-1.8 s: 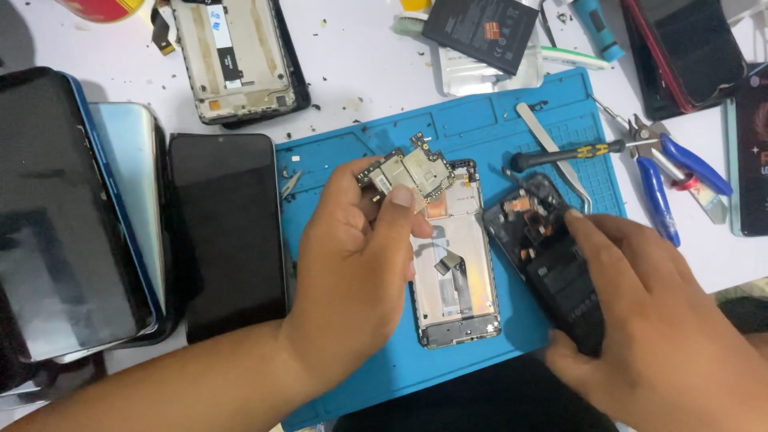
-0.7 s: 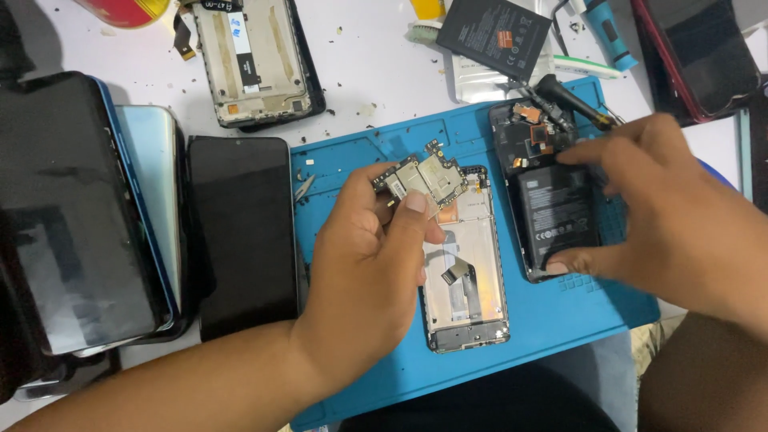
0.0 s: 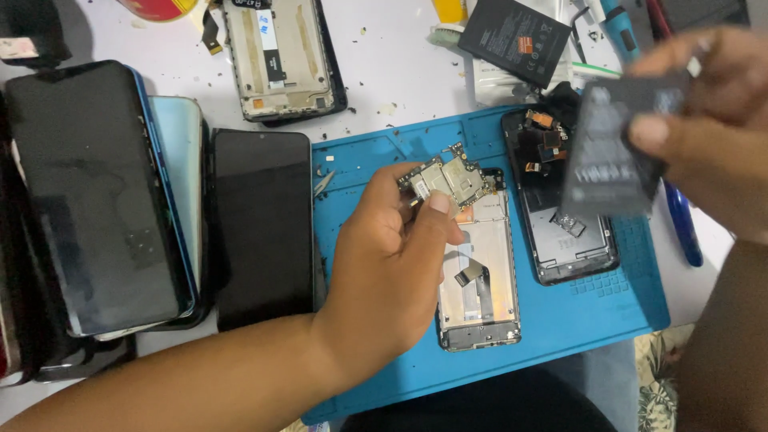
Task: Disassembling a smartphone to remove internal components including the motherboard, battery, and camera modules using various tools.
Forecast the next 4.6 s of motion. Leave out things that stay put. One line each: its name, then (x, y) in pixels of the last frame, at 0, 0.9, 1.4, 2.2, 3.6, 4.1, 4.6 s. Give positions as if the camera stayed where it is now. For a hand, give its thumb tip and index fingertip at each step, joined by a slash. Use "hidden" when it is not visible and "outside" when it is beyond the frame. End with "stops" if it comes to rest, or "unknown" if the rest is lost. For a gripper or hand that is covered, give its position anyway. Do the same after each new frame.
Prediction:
phone motherboard: (445, 182) (445, 187) (448, 182) (457, 195) (484, 212) (488, 220) (487, 205)
black Mi battery: (622, 146) (315, 70) (302, 63) stops
tiny camera module with copper flex: (532, 167) (532, 167) (532, 167) (535, 167) (554, 178) (548, 175) (537, 173)
left hand: (438, 196)/(444, 182) (438, 204)/(440, 182) (441, 199)/(447, 186) (440, 200)/(456, 208) (480, 224)/(475, 232) (476, 219)/(459, 233) (476, 209)/(490, 207)
right hand: (636, 131)/(637, 80) (307, 34)/(368, 55) (517, 11)/(507, 18) (558, 179)/(549, 166) (561, 188)/(553, 184) (559, 185)/(553, 180) (554, 181)/(549, 170)

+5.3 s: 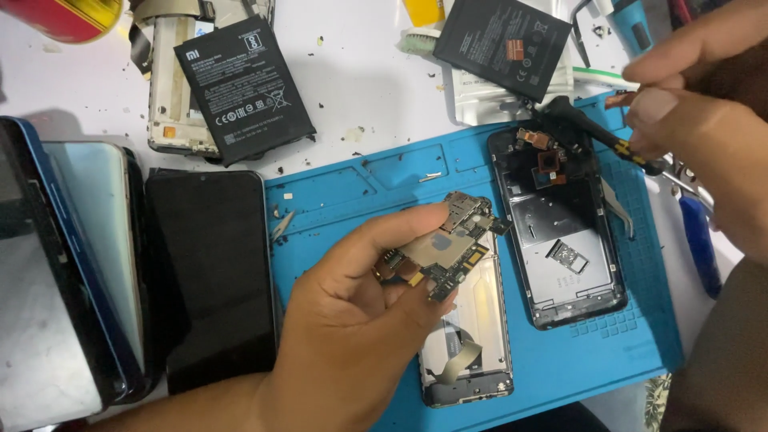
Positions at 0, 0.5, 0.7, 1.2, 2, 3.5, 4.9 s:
black phone back cover: (557, 226) (557, 226) (557, 226) (557, 226) (538, 212) (501, 173) (576, 255)
black and yellow screwdriver: (612, 142) (612, 142) (612, 142) (578, 92) (633, 107) stops
tiny camera module with copper flex: (619, 101) (590, 137) hidden hidden hidden hidden hidden
camera module with orange connector: (534, 139) (534, 139) (534, 139) (534, 139) (508, 164) (498, 164) hidden
left hand: (448, 286)/(440, 216) (439, 289)/(442, 212) (441, 283)/(439, 213) (443, 279)/(443, 214) (433, 282)/(441, 211) stops
right hand: (682, 139)/(626, 79) (604, 136)/(601, 113) (580, 179)/(577, 182) (530, 217)/(582, 92) (510, 282)/(535, 138) (540, 255)/(508, 181) (595, 258)/(555, 222)

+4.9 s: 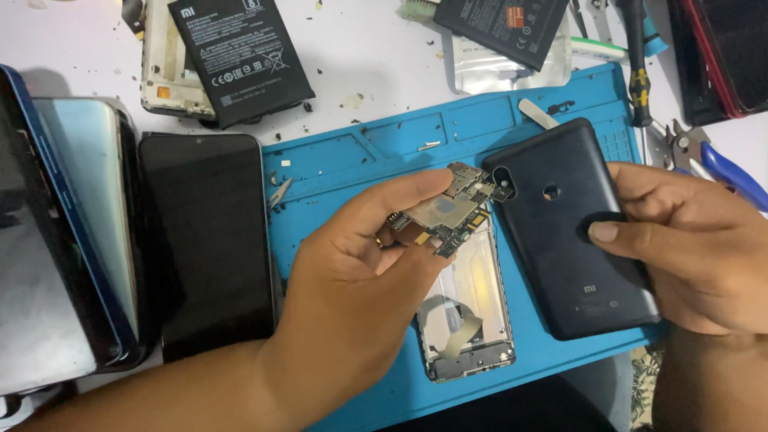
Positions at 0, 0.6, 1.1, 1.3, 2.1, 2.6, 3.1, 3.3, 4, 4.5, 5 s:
black phone back cover: (572, 228) (575, 229) (624, 231) (593, 230) (620, 194) (666, 167) (605, 122) (554, 94) (558, 130) (508, 70) (507, 93)
left hand: (434, 245)/(446, 181) (436, 242)/(446, 180) (432, 245)/(445, 181) (433, 247)/(444, 181) (438, 246)/(446, 180) (440, 241)/(448, 178) (413, 260)/(442, 172) (415, 257)/(436, 170) (407, 254)/(438, 176) (426, 247)/(441, 175) (432, 248)/(441, 175)
right hand: (591, 228)/(551, 196) (607, 236)/(555, 194) (648, 252)/(631, 185) (608, 236)/(568, 186) (665, 184)/(641, 139) (656, 99)/(529, 138) (605, 166)/(569, 94) (570, 130)/(551, 43) (565, 102)/(532, 79) (560, 33)/outside (556, 71)/(556, 42)

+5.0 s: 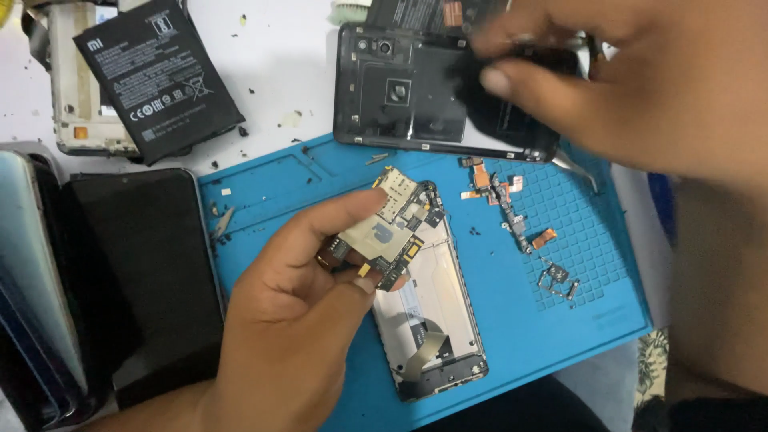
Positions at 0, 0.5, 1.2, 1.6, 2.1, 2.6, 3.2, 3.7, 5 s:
phone motherboard: (383, 230) (385, 227) (382, 222) (384, 221) (383, 221) (330, 281) (356, 347) (368, 339) (380, 335)
black phone back cover: (456, 94) (452, 91) (452, 91) (445, 88) (451, 87) (511, 254) (513, 267) (501, 258) (494, 262)
left hand: (375, 274)/(378, 197) (371, 269)/(376, 195) (372, 273)/(379, 190) (365, 274)/(386, 188) (369, 272)/(386, 190) (358, 281)/(393, 270) (363, 265)/(380, 312) (369, 255)/(408, 284) (378, 252)/(405, 291)
right hand: (496, 71)/(493, 40) (566, 256)/(611, 273) (506, 49)/(520, 52) (460, 26)/(476, 31) (474, 35)/(471, 18) (480, 165)/(478, 171) (469, 214)/(460, 209) (470, 198)/(450, 207) (476, 202)/(473, 217)

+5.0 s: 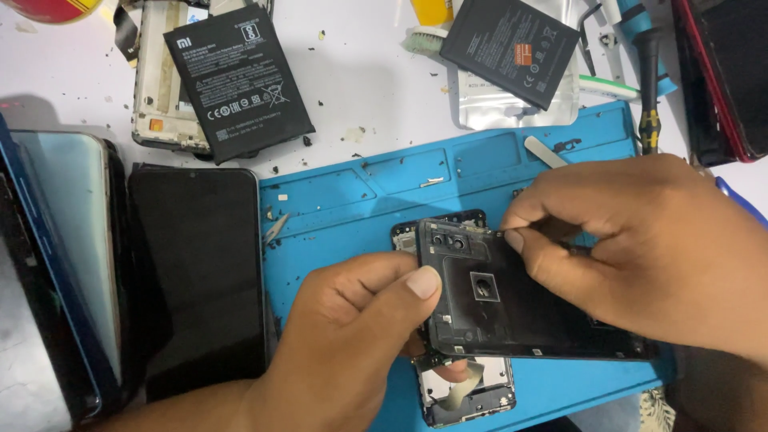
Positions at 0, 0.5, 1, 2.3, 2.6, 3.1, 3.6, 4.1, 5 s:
black phone back cover: (534, 294) (536, 291) (536, 292) (543, 305) (544, 302) (539, 300) (538, 301) (539, 276) (538, 281)
curved metal tweezers: (546, 152) (546, 152) (546, 152) (546, 152) (546, 152) (546, 152) (546, 152) (546, 152) (743, 85)
left hand: (436, 274)/(457, 315) (435, 274)/(452, 310) (434, 273)/(452, 313) (442, 279)/(468, 315) (446, 282)/(469, 316) (449, 285)/(469, 313) (454, 287)/(471, 315) (440, 277)/(418, 325) (444, 276)/(455, 323)
right hand: (528, 234)/(524, 248) (521, 235)/(507, 232) (518, 251)/(499, 217) (543, 248)/(502, 199) (539, 252)/(502, 199) (527, 245)/(508, 216) (529, 257)/(518, 219) (656, 115)/(609, 104) (692, 91)/(662, 94)

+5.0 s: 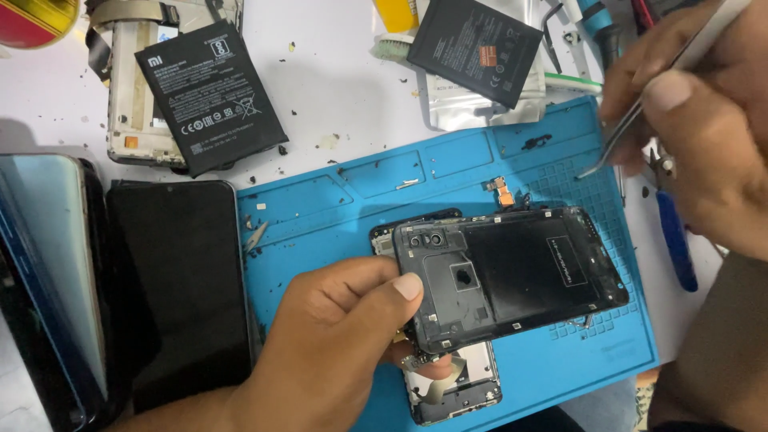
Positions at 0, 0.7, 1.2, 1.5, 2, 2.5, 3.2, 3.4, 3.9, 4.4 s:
curved metal tweezers: (666, 84) (620, 57) (632, 66) (595, 125) (583, 136) (574, 146) (562, 132) (564, 141) (564, 141) (559, 133)
left hand: (418, 278)/(430, 323) (421, 279)/(441, 312) (420, 279)/(432, 316) (421, 276)/(455, 299) (423, 279)/(454, 302) (419, 276)/(453, 297) (417, 274)/(441, 310) (417, 274)/(442, 305) (418, 268)/(450, 293) (415, 271)/(443, 299)
right hand: (641, 88)/(617, 91) (583, 78)/(580, 74) (569, 108)/(563, 100) (523, 190)/(515, 181) (518, 197)/(503, 180) (504, 202)/(496, 197) (509, 189)/(542, 216) (507, 207)/(482, 193) (501, 205)/(486, 189) (490, 194)/(504, 172)

